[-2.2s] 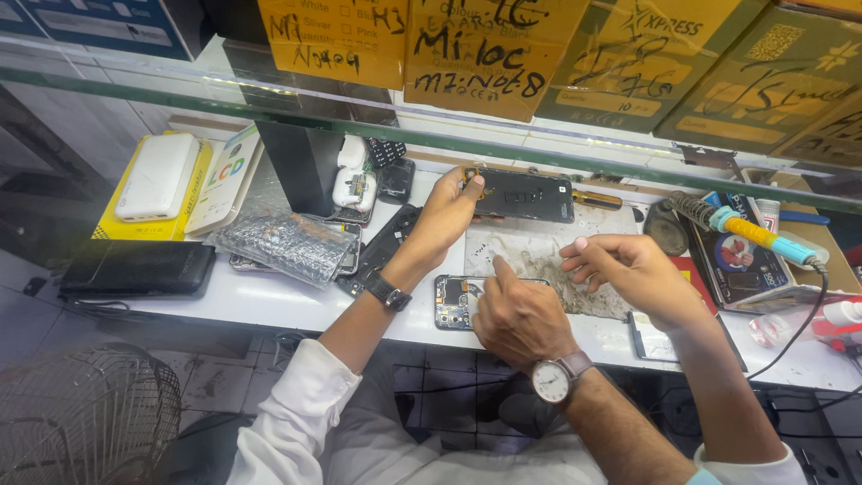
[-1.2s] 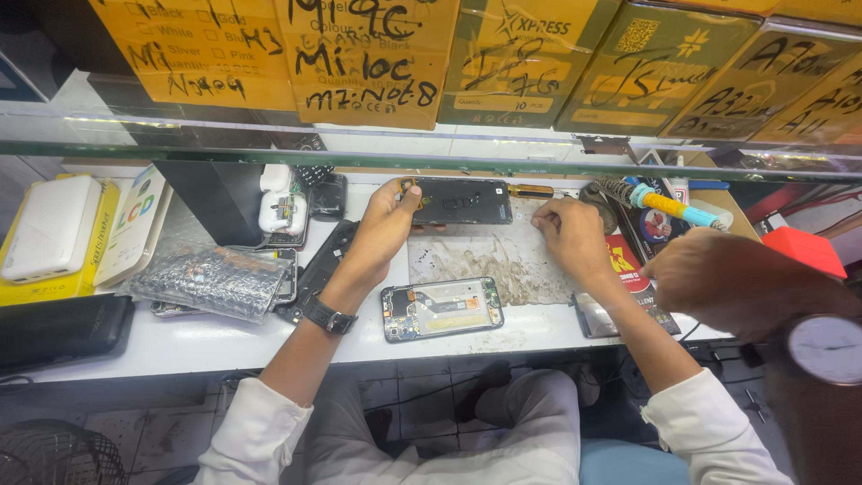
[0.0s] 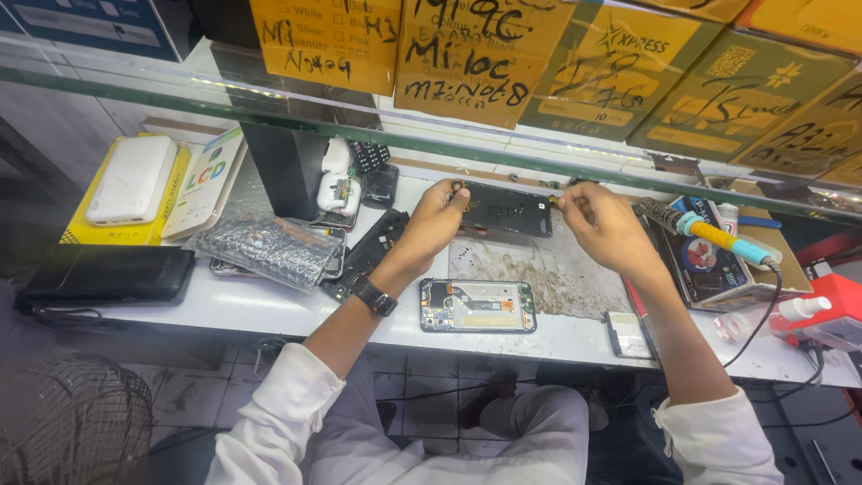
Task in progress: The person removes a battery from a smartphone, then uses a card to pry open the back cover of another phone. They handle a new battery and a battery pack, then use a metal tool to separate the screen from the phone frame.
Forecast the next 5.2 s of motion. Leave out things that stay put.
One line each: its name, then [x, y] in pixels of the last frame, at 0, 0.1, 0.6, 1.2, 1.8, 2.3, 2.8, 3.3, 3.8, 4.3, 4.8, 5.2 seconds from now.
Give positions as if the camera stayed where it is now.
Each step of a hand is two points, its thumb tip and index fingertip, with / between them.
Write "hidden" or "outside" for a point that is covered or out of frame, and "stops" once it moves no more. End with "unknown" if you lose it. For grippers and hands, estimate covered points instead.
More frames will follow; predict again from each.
black phone back cover: [505, 212] [506, 210] [502, 207] [498, 206] [500, 202] [497, 202] [494, 201] [500, 193] [495, 200] [486, 194] [488, 197] [494, 201]
left hand: [467, 188]/[480, 195] [469, 189]/[480, 196] [462, 185]/[475, 193] [461, 185]/[473, 192] [460, 184]/[472, 189] [459, 182]/[470, 188] [455, 182]/[467, 190] [453, 183]/[469, 188] [455, 183]/[468, 191] [447, 179]/[463, 185] [450, 180]/[467, 185] [456, 183]/[469, 190]
right hand: [560, 206]/[564, 205] [541, 208]/[547, 206] [565, 195]/[563, 188] [558, 198]/[559, 196] [572, 219]/[572, 212] [572, 209]/[575, 207] [544, 234]/[545, 223] [557, 199]/[557, 194] [534, 187]/[538, 186] [563, 215]/[558, 206] [565, 228]/[569, 224] [550, 182]/[540, 175]

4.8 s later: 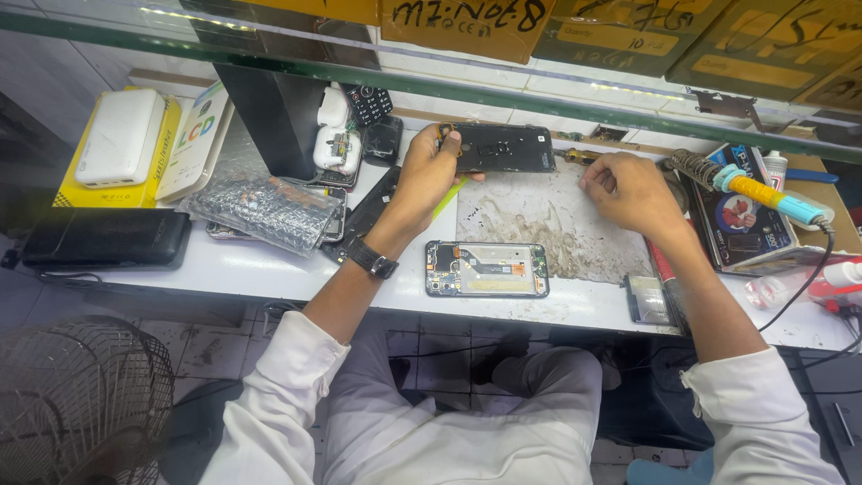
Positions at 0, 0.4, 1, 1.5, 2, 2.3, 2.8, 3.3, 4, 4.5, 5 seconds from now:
black phone back cover: [500, 148] [506, 152] [508, 151] [507, 144] [504, 142] [515, 146] [566, 187] [626, 251] [725, 313] [791, 339] [833, 336]
left hand: [457, 128]/[477, 134] [464, 131]/[479, 140] [467, 132]/[482, 139] [463, 126]/[480, 136] [461, 121]/[477, 131] [474, 124]/[489, 136] [518, 156]/[530, 166] [594, 219]/[599, 223] [707, 294]/[698, 286] [775, 321]/[766, 304] [806, 275]/[794, 235]
right hand: [585, 182]/[590, 178] [570, 129]/[560, 121] [660, 219]/[633, 205] [612, 221]/[579, 186] [574, 191]/[578, 144] [563, 197]/[591, 124] [610, 239]/[623, 151] [662, 312]/[681, 235] [751, 383]/[782, 308] [806, 403]/[830, 336] outside

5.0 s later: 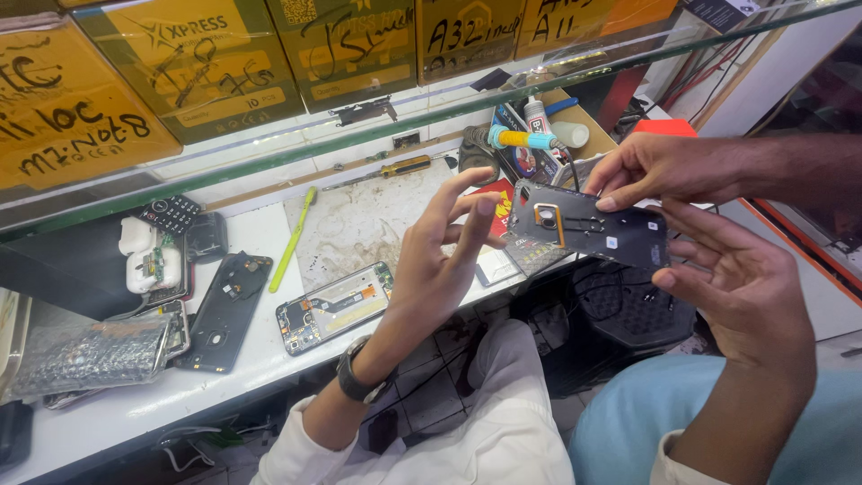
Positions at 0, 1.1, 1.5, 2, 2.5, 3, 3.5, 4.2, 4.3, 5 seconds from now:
phone battery with white label: [496, 265] [496, 265] [496, 265] [496, 265] [474, 249] [467, 243] [472, 240] [429, 245] [420, 248] [432, 258]
left hand: [487, 205]/[488, 172] [295, 356]/[250, 307] [309, 348]/[271, 290] [321, 340]/[281, 290] [322, 341]/[280, 294] [322, 339]/[277, 295] [320, 339]/[278, 297] [318, 340]/[293, 307] [315, 341]/[291, 307] [317, 341]/[282, 296]
right hand: [655, 279]/[667, 205] [373, 335]/[349, 241] [370, 323]/[353, 227] [491, 269]/[497, 232] [491, 276]/[467, 246] [467, 273]/[457, 191] [478, 253]/[472, 220] [440, 217]/[435, 212] [428, 224]/[418, 219] [496, 246]/[533, 204]

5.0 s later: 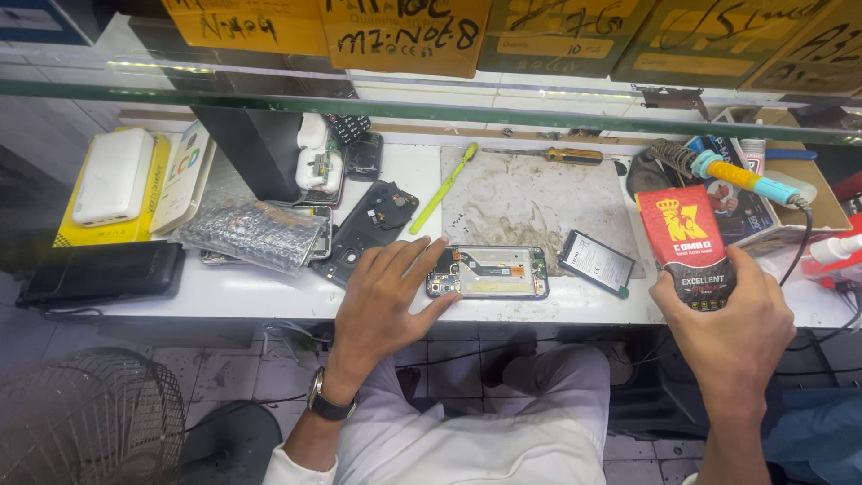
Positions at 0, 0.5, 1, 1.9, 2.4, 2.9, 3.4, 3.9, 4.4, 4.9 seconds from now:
red and black screen package: [688, 248] [474, 342] [481, 484] [444, 442] [529, 417] [515, 411] [505, 321] [523, 357] [481, 377] [530, 389]
replacement phone screen with flex cable: hidden hidden hidden [563, 368] [546, 353] [534, 375] [540, 368] [568, 407] [622, 445] [626, 452]
left hand: [453, 300]/[437, 243] [502, 399]/[503, 309] outside/[513, 460] [456, 400]/[466, 409] [496, 373]/[509, 362] [489, 377]/[482, 304] [509, 346]/[481, 293] [513, 365]/[502, 320] [478, 397]/[482, 375] [521, 394]/[526, 370]
right hand: [662, 279]/[726, 253] [508, 404]/[512, 345] outside/[493, 479] [624, 359]/[623, 304] [600, 377]/[614, 357] [576, 402]/[586, 359] [518, 413]/[556, 299] [562, 430]/[553, 347] [658, 404]/[581, 363] [654, 385]/[560, 370]

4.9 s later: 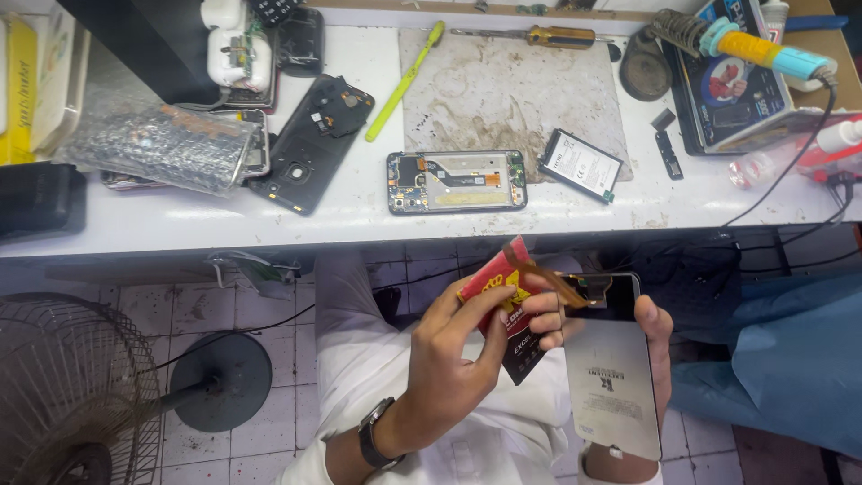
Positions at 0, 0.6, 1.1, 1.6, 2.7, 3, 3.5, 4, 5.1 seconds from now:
red and black screen package: [512, 307] [530, 340] [548, 360] [542, 359] [514, 306] [514, 303] [505, 317] [519, 242] [493, 161]
replacement phone screen with flex cable: [610, 364] [626, 328] [629, 302] [624, 303] [558, 321] [563, 316] [655, 262] [580, 255] [551, 152]
left hand: [502, 313]/[507, 287] [512, 332]/[520, 313] [556, 370]/[553, 338] [559, 362]/[551, 333] [517, 315]/[507, 308] [513, 312]/[503, 305] [481, 291]/[463, 244] [515, 245]/[498, 220] [431, 182]/[399, 153]
right hand: [649, 297]/[545, 283] [699, 263]/[557, 250] [716, 233]/[565, 222] [711, 242]/[561, 222] [509, 317]/[564, 232] [524, 326]/[567, 236] [708, 179]/[607, 192] [521, 272]/[565, 184] [522, 219]/[494, 116]

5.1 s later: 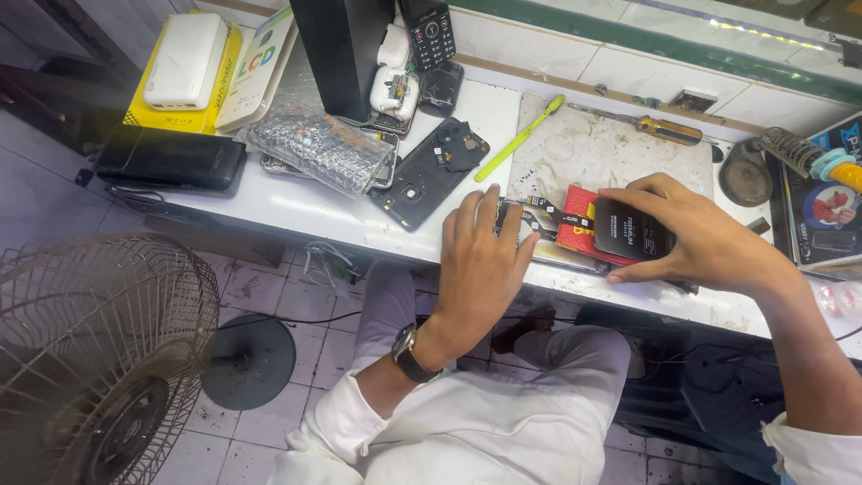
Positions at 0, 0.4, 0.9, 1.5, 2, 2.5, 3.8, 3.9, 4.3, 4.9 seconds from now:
red and black screen package: [599, 232] [587, 227] [568, 225] stops
replacement phone screen with flex cable: [646, 234] [637, 230] [645, 237] [641, 234] [640, 234] [636, 233] [646, 241] [641, 243] [631, 241] [645, 239]
left hand: [535, 236]/[513, 206] [538, 246]/[524, 212] [539, 251]/[528, 216] [537, 250]/[524, 213] [538, 252]/[523, 215] [536, 251]/[520, 213] [520, 233]/[517, 208] [517, 232]/[517, 205] [503, 231]/[505, 202] [507, 231]/[509, 200]
right hand: [607, 288]/[598, 192] [607, 283]/[601, 192] [546, 232]/[537, 205] [552, 236]/[533, 211] [545, 239]/[531, 209] [541, 241]/[525, 204] [614, 282]/[613, 198] [595, 251]/[591, 214] [529, 235]/[529, 206] [625, 277]/[621, 181]

